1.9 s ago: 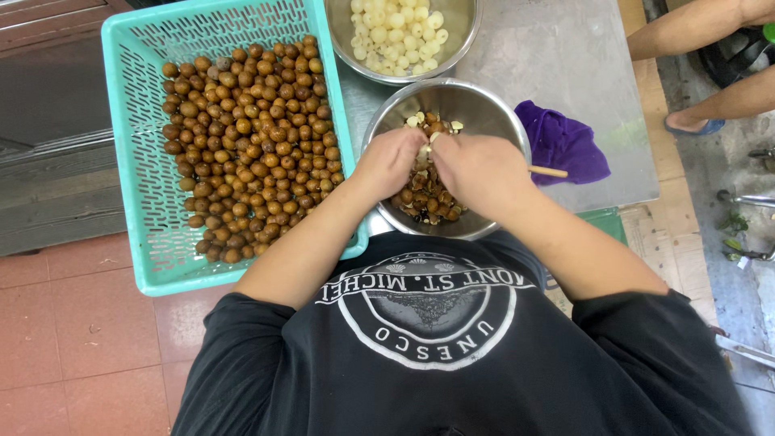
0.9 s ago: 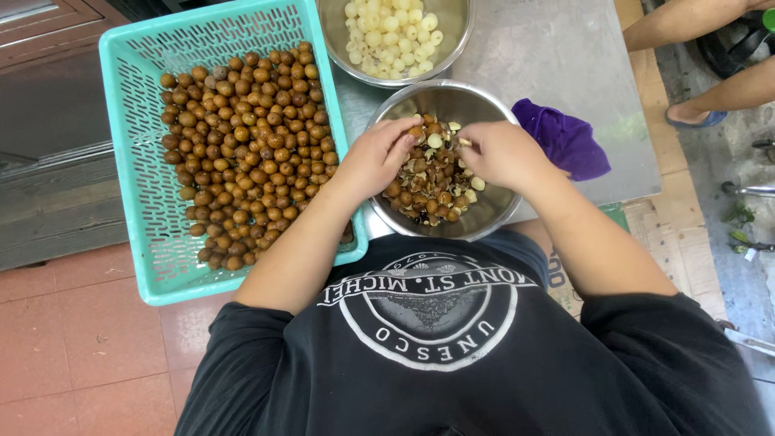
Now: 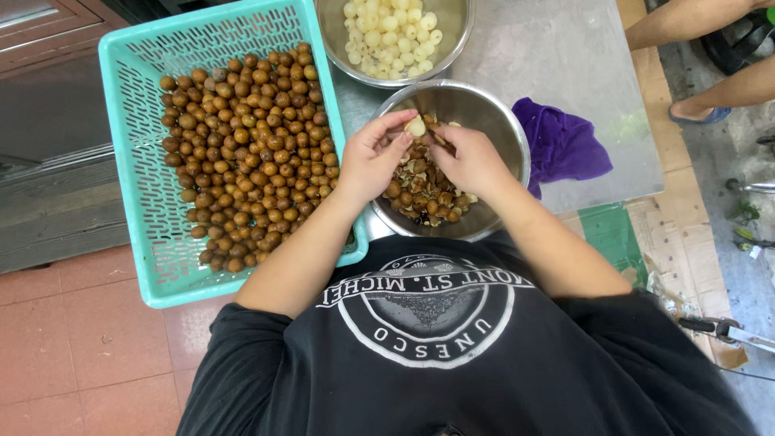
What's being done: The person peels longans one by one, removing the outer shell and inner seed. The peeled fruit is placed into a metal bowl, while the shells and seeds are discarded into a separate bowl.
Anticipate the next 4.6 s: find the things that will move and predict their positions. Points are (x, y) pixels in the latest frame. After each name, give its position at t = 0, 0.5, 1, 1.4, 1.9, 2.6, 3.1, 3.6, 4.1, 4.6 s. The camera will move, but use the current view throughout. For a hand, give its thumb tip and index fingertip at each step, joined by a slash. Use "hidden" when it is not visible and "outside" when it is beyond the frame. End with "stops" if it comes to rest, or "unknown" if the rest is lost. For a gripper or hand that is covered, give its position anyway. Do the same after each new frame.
small wooden-handled pitting knife: (443, 142) (485, 154) (475, 151) (467, 155) hidden hidden (490, 158) (478, 155) (488, 108) (437, 154)
longan: (415, 126) (417, 125) (414, 141) (419, 140) (442, 53) hidden hidden hidden hidden hidden
longan: hidden hidden hidden hidden hidden (363, 136) (405, 140) (409, 145) (412, 172) (408, 136)
left hand: (411, 138)/(415, 115) (413, 141)/(413, 116) (406, 138)/(409, 131) (411, 128)/(419, 125) (368, 137)/(372, 119) (353, 141)/(363, 110) (394, 133)/(410, 124) (400, 133)/(410, 139) (414, 157)/(410, 171) (395, 135)/(405, 118)
right hand: (435, 150)/(433, 136) (443, 145)/(428, 112) (443, 154)/(414, 129) (439, 147)/(414, 131) (455, 61)/(450, 20) (426, 162)/(408, 137) (433, 160)/(408, 128) (425, 155)/(409, 133) (451, 112)/(442, 97) (438, 157)/(431, 146)

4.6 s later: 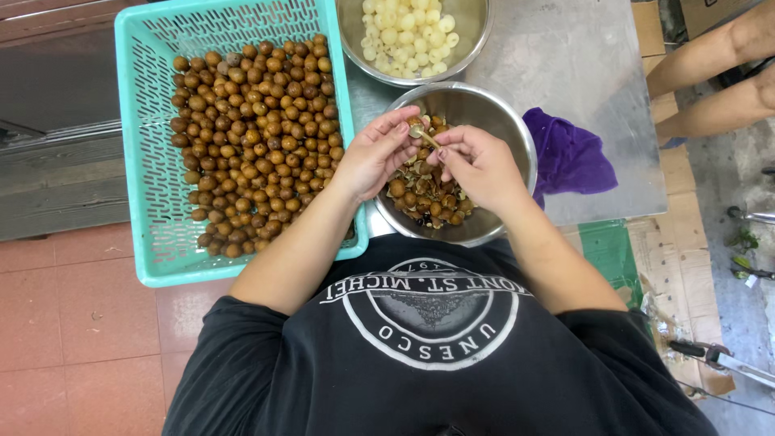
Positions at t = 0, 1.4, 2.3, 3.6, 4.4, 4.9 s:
small wooden-handled pitting knife: (443, 150) (497, 162) (471, 173) (464, 135) (463, 118) (451, 155)
longan: (415, 131) (424, 144) (425, 166) (436, 145) (426, 135) (405, 116)
left hand: (402, 128)/(413, 112) (422, 151)/(425, 140) (413, 147)/(416, 167) (425, 151)/(434, 132) (415, 141)/(420, 121) (396, 127)/(399, 110)
right hand: (444, 153)/(438, 142) (443, 154)/(448, 151) (439, 170)/(436, 177) (447, 139)/(448, 140) (443, 133)/(439, 129) (441, 162)/(441, 145)

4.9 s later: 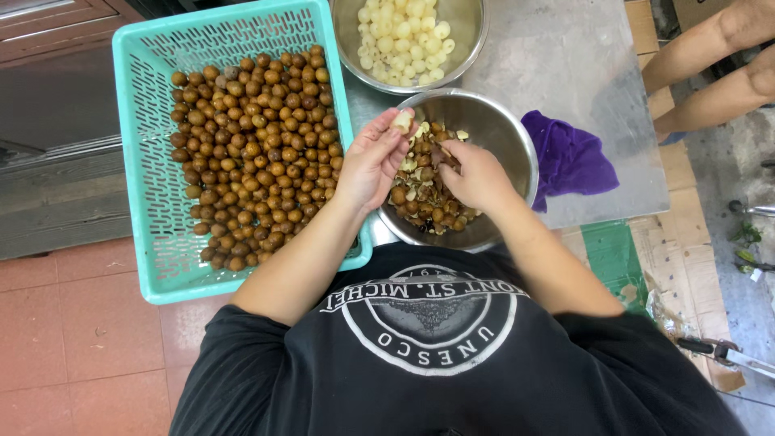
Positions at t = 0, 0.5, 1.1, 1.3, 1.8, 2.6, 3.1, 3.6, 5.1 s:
small wooden-handled pitting knife: (449, 159) (455, 122) (456, 136) (451, 137) (453, 129) (474, 166) (472, 163) (468, 155) (574, 144)
longan: (402, 121) (414, 132) (415, 139) (418, 139) (417, 135) (420, 132) (416, 143) (415, 139) hidden
left hand: (393, 132)/(396, 116) (409, 144)/(410, 122) (411, 148)/(409, 129) (412, 150)/(407, 130) (412, 146)/(409, 128) (412, 143)/(410, 125) (407, 138)/(414, 133) (402, 130)/(413, 129) (432, 180)/(436, 163)
right hand: (439, 166)/(438, 149) (429, 134)/(426, 129) (431, 139)/(431, 135) (430, 139)/(435, 132) (435, 133)/(437, 130) (438, 155)/(425, 116) (441, 159)/(416, 133) (442, 153)/(418, 133) (539, 123)/(573, 101)

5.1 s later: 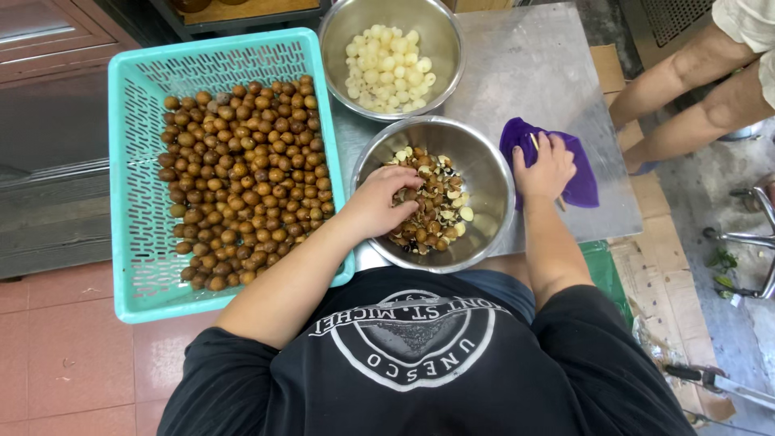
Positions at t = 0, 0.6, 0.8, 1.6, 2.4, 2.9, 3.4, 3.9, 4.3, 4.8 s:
small wooden-handled pitting knife: (546, 171) (544, 170) (545, 171) (537, 171) (537, 171) (537, 171) (537, 171) (526, 164) (524, 174) (532, 173)
left hand: (414, 205)/(417, 188) (421, 212)/(420, 180) (422, 210)/(421, 181) (310, 126)/(385, 109) (276, 140)/(365, 105) (259, 136)/(351, 96) (267, 135)/(359, 96) (224, 127)/(325, 84) (186, 68)/(186, 71) (267, 132)/(266, 124)
right hand: (513, 151)/(544, 132) (509, 150)/(545, 131) (511, 149)/(553, 129) (373, 191)/(375, 117) (337, 230)/(336, 171) (372, 206)/(371, 137) (576, 98)/(616, 76) (529, 153)/(537, 134) (541, 164)/(548, 160) (546, 164)/(550, 161)

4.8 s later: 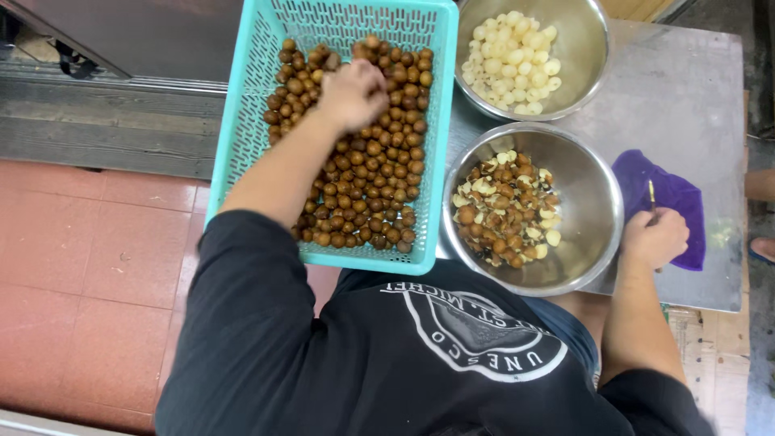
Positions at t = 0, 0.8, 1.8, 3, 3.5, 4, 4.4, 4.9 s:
small wooden-handled pitting knife: (654, 218) (672, 213) (607, 227) (626, 238) (624, 230) (602, 238) (627, 215) (572, 209)
longan: hidden hidden (503, 171) (497, 182) (499, 181) (492, 187) (487, 220) (507, 167)
left hand: (383, 94)/(382, 87) (327, 72)/(314, 60) (492, 167)/(512, 154) (496, 177)/(510, 176) (498, 180)/(508, 172) (494, 179)/(497, 187) (494, 213)/(489, 227) (496, 175)/(509, 154)
right hand: (649, 212)/(654, 210) (669, 204)/(686, 186) (539, 203)/(532, 179) (524, 209)/(516, 175) (520, 198)/(518, 171) (513, 204)/(510, 179) (549, 191)/(548, 165) (530, 206)/(529, 191)

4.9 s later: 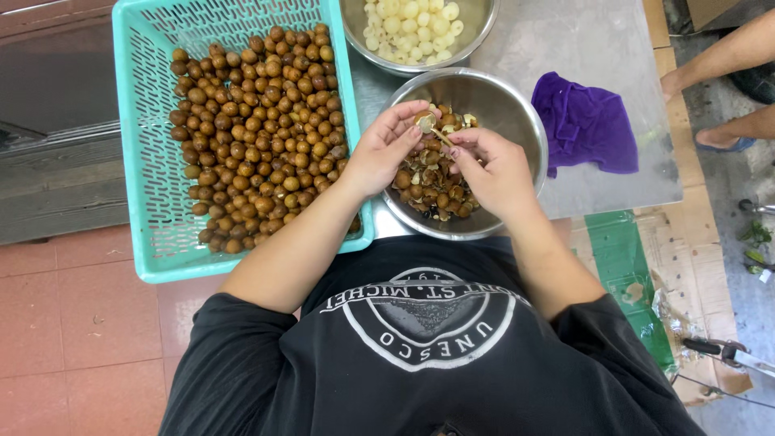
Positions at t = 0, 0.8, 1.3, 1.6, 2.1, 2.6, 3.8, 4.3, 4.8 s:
small wooden-handled pitting knife: (455, 148) (493, 171) (504, 157) (498, 164) (501, 170) (500, 175) (466, 141) (460, 134) (465, 122)
longan: (425, 121) (426, 145) (429, 134) (421, 153) (427, 156) (429, 161) (434, 133) (436, 140) (433, 132)
left hand: (417, 132)/(424, 107) (418, 135)/(428, 141) (423, 144)/(423, 128) (415, 127)/(422, 157) (417, 136)/(415, 161) (421, 139)/(414, 175) (426, 149)/(438, 119) (424, 149)/(437, 128) (421, 134)/(429, 117)
right hand: (458, 153)/(452, 139) (444, 158)/(442, 146) (451, 149)/(451, 139) (440, 160)/(439, 150) (442, 164)/(442, 155) (443, 169)/(443, 163) (446, 150)/(453, 132) (447, 138)/(452, 128) (445, 124)/(456, 116)

